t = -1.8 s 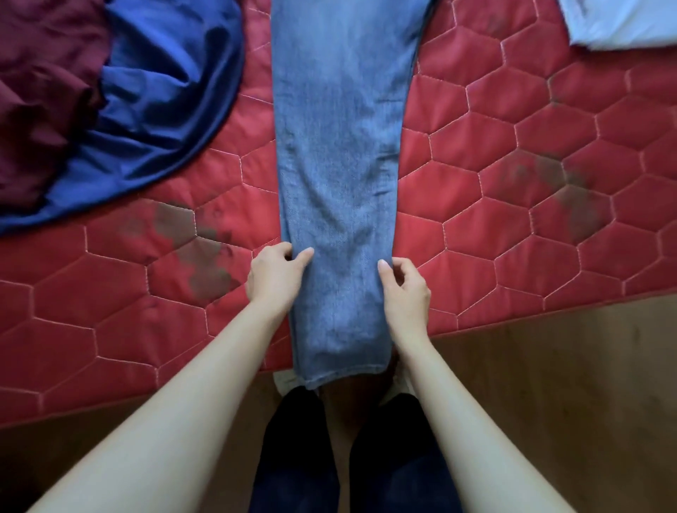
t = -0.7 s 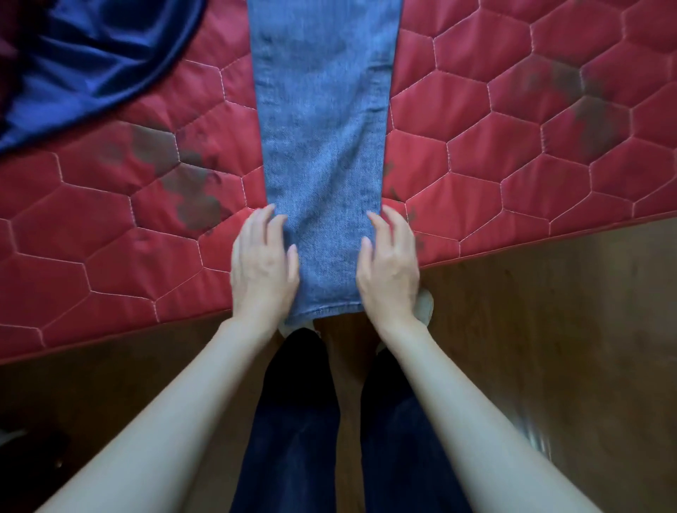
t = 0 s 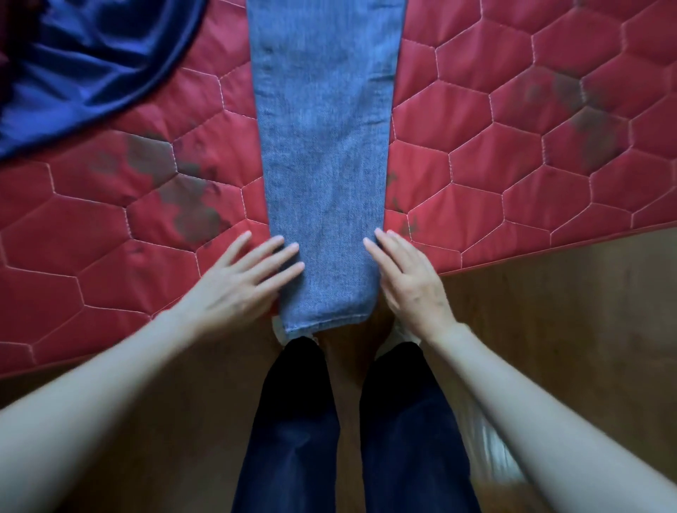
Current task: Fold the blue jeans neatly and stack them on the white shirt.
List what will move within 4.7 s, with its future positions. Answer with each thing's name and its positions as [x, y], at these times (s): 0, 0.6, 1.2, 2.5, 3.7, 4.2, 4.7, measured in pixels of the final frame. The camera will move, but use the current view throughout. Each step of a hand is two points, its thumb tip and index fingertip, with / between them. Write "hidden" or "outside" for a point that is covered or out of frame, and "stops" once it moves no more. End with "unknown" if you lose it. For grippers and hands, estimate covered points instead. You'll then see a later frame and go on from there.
blue jeans: [324, 116] [325, 73] outside [357, 75] outside outside outside
left hand: [280, 295]/[294, 257] [284, 179]/[295, 187] outside [315, 179]/[303, 171] outside outside [294, 74]/[275, 39]
right hand: [391, 264]/[371, 236] [364, 203]/[355, 202] outside [406, 167]/[418, 147] outside outside [420, 47]/[435, 13]

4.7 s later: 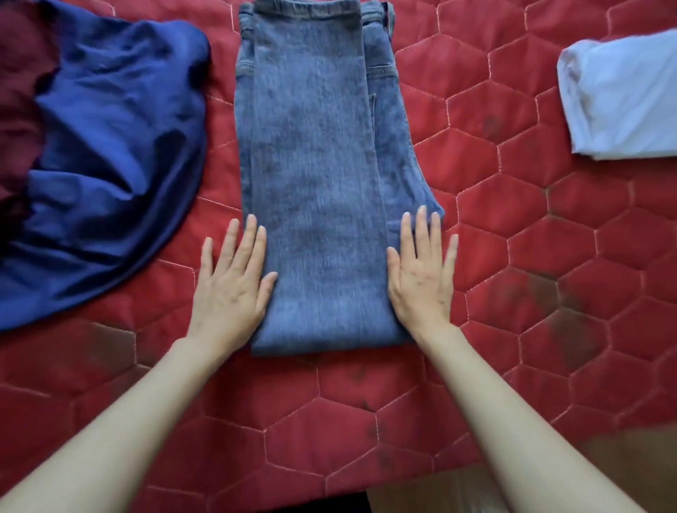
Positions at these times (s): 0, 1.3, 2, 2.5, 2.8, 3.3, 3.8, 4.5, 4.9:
blue jeans: [323, 185] [321, 221] [331, 167] [335, 152] [336, 150] [326, 145] stops
left hand: [269, 274]/[256, 234] [266, 349]/[269, 336] [261, 122]/[252, 97] [292, 72]/[287, 36] [324, 140]/[317, 101] [320, 140]/[315, 94] [284, 194]/[282, 156] [260, 96]/[240, 51] [302, 191]/[294, 150]
right hand: [397, 250]/[414, 218] [411, 337]/[409, 325] [384, 108]/[389, 89] [375, 70]/[380, 61] [384, 69]/[396, 48] [350, 173]/[355, 136] [386, 180]/[401, 147] [386, 91]/[407, 60] [342, 182]/[349, 143]

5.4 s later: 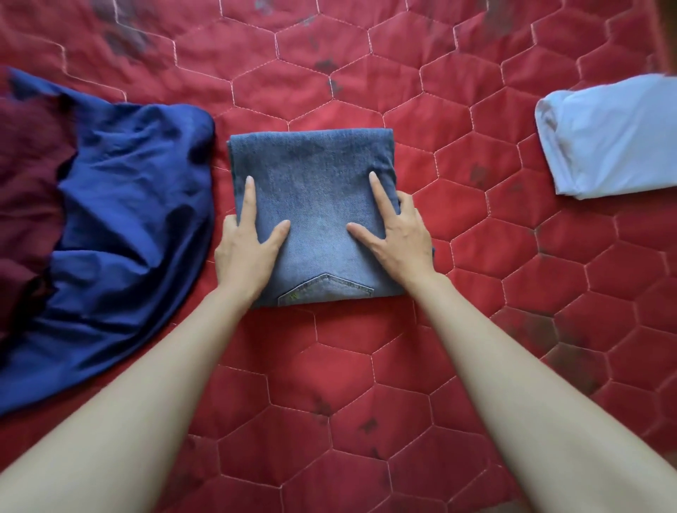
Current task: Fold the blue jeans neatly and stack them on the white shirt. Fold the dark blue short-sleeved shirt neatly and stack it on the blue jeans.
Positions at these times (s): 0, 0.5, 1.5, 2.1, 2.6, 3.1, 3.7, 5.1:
blue jeans: [319, 217] [339, 314] [640, 262] [622, 265] stops
left hand: [287, 220]/[247, 175] [299, 314]/[270, 268] [623, 279]/[599, 237] [609, 276]/[610, 241] [546, 274]/[539, 242] [291, 371]/[277, 339] [59, 363]/[22, 323] unknown
right hand: [349, 224]/[374, 173] [371, 325]/[409, 276] [667, 272]/outside [619, 259]/[620, 228] [654, 256]/[661, 229] [384, 332]/[383, 303] [101, 304]/[89, 247] unknown

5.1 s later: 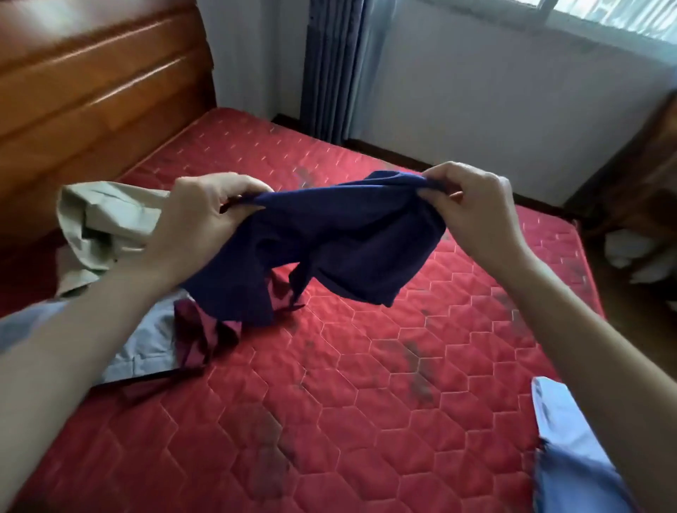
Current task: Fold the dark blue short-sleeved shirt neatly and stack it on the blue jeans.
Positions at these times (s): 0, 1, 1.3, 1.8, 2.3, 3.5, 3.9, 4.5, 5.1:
dark blue short-sleeved shirt: [317, 238] [362, 423] [362, 423] [373, 457] [399, 442] [357, 445] [395, 450] [628, 312] outside
left hand: [256, 205]/[273, 191] [420, 482]/[432, 468] [499, 508]/[512, 486] [509, 481]/[507, 474] [449, 399]/[445, 398] unknown
right hand: [424, 190]/[418, 182] [492, 512]/[507, 494] outside outside [507, 475]/[506, 460] [396, 468]/[403, 461] [506, 455]/[530, 434] outside unknown

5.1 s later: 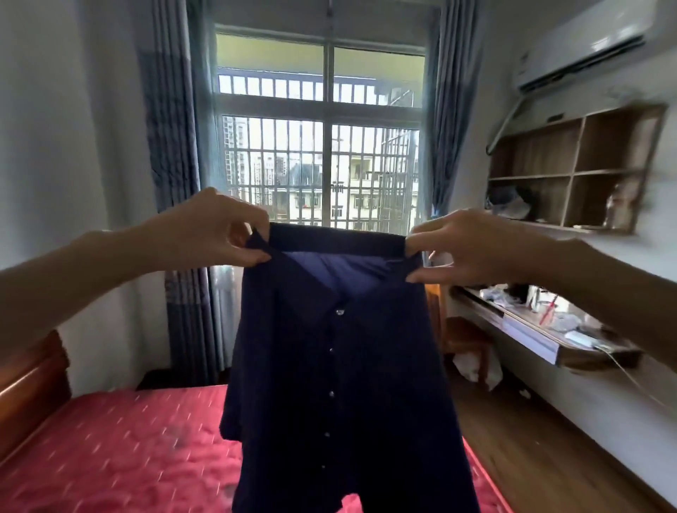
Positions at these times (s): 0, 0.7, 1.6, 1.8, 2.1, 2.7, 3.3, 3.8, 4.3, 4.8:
dark blue short-sleeved shirt: [338, 386] [326, 493] [273, 465] [273, 484] [277, 483] [324, 426] [319, 482] outside outside outside
left hand: [262, 263]/[270, 248] [274, 358]/[274, 345] [277, 320]/[284, 308] [283, 334]/[287, 326] [273, 381]/[264, 358] [319, 449]/[303, 427] [262, 438]/[258, 432] outside outside outside
right hand: [405, 277]/[396, 260] [375, 349]/[374, 342] [302, 326]/[291, 303] [282, 343]/[285, 313] [295, 320]/[302, 313] [306, 310]/[320, 306] [371, 357]/[382, 349] outside outside outside

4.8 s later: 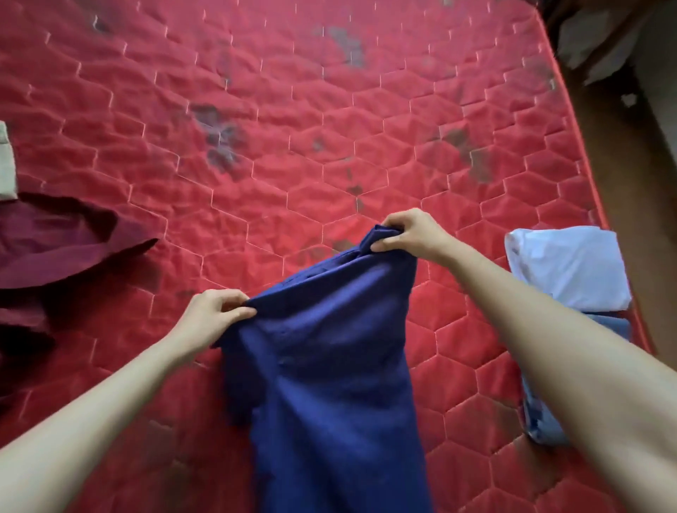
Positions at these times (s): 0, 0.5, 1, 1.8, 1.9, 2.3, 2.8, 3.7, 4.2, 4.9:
dark blue short-sleeved shirt: [336, 386] [311, 263] [316, 287] [316, 287] [311, 288] [307, 300] [307, 293] [307, 293] [307, 293] [315, 281]
left hand: [253, 314]/[251, 317] [241, 150]/[230, 136] [293, 280]/[287, 256] [278, 436]/[243, 414] [281, 426]/[256, 415] [266, 500]/[256, 497] [309, 441]/[301, 408] [262, 346]/[254, 320] [282, 216]/[275, 193] [205, 212]/[195, 206]
right hand: [373, 249]/[384, 246] [332, 110]/[349, 92] [333, 250]/[343, 227] [386, 435]/[412, 412] [384, 428]/[394, 430] [408, 493]/[412, 507] [331, 428]/[330, 396] [355, 328]/[361, 305] [304, 206]/[305, 184] [223, 201]/[202, 187]

